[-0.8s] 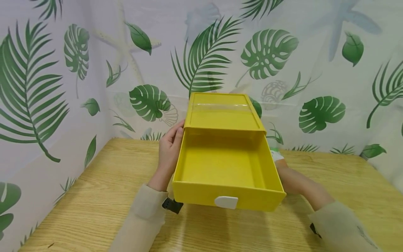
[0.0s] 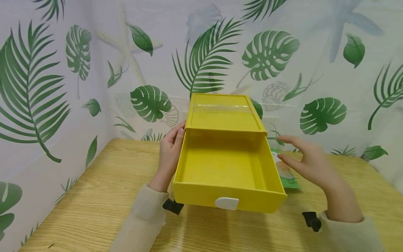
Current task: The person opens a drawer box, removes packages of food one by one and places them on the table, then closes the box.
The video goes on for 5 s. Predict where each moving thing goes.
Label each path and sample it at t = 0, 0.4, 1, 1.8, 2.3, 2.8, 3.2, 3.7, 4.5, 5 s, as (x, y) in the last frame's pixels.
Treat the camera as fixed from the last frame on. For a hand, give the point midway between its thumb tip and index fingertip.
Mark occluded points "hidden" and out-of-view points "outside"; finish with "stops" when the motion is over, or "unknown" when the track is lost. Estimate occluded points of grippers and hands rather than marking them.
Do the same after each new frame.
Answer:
yellow drawer with white handle: (226, 173) (226, 173) (226, 173) (226, 173) (226, 173) (226, 173) (227, 173) (228, 166) (227, 158) (226, 151)
right hand: (277, 146) (283, 145) (284, 150) (267, 187) (235, 212) (226, 208) (228, 204) (231, 187) (228, 169) (228, 158)

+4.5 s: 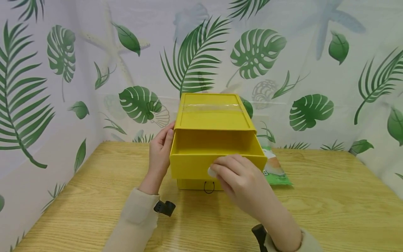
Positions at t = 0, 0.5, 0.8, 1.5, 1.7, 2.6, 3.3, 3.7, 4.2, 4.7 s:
yellow drawer with white handle: (217, 157) (216, 151) (215, 147) (215, 144) (215, 144) hidden (215, 142) stops
right hand: (217, 169) (217, 157) (216, 152) (215, 148) (215, 147) unknown

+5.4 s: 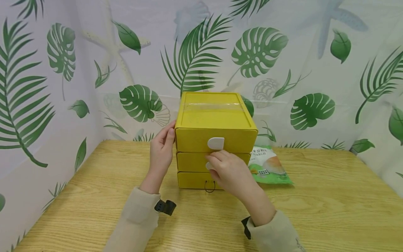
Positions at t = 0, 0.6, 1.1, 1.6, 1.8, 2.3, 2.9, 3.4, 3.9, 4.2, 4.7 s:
right hand: (214, 161) (214, 163) (215, 164) (215, 164) (215, 164) (215, 165) (215, 169) stops

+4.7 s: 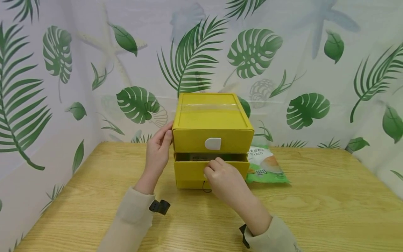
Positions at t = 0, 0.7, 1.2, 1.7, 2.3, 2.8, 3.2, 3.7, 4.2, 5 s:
yellow drawer with white handle: (211, 168) (210, 168) (211, 171) (211, 174) (212, 178) (212, 180) (212, 182) (212, 186) (212, 187) (211, 191)

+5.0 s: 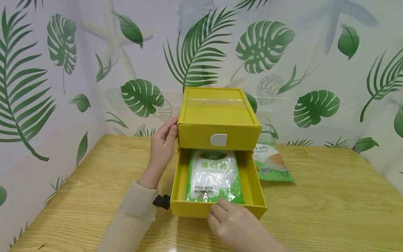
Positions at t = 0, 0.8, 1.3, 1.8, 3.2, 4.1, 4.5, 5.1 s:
green and white sugar bag: (214, 176) (214, 176) (214, 176) (214, 176) (212, 178) (205, 179) stops
right hand: (218, 208) (217, 217) (213, 212) (228, 188) (233, 183) (227, 178) (230, 174) (230, 181)

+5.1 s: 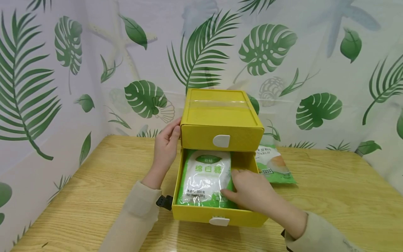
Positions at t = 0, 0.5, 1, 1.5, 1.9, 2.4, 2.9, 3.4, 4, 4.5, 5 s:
green and white sugar bag: (207, 179) (206, 179) (206, 179) (206, 178) (208, 177) (212, 175) (217, 175) (230, 179) (257, 176) (286, 169) (309, 168)
right hand: (232, 182) (226, 178) (227, 176) (228, 173) (230, 167) (232, 165) (235, 164) (247, 165) (273, 160) (301, 155) (328, 153)

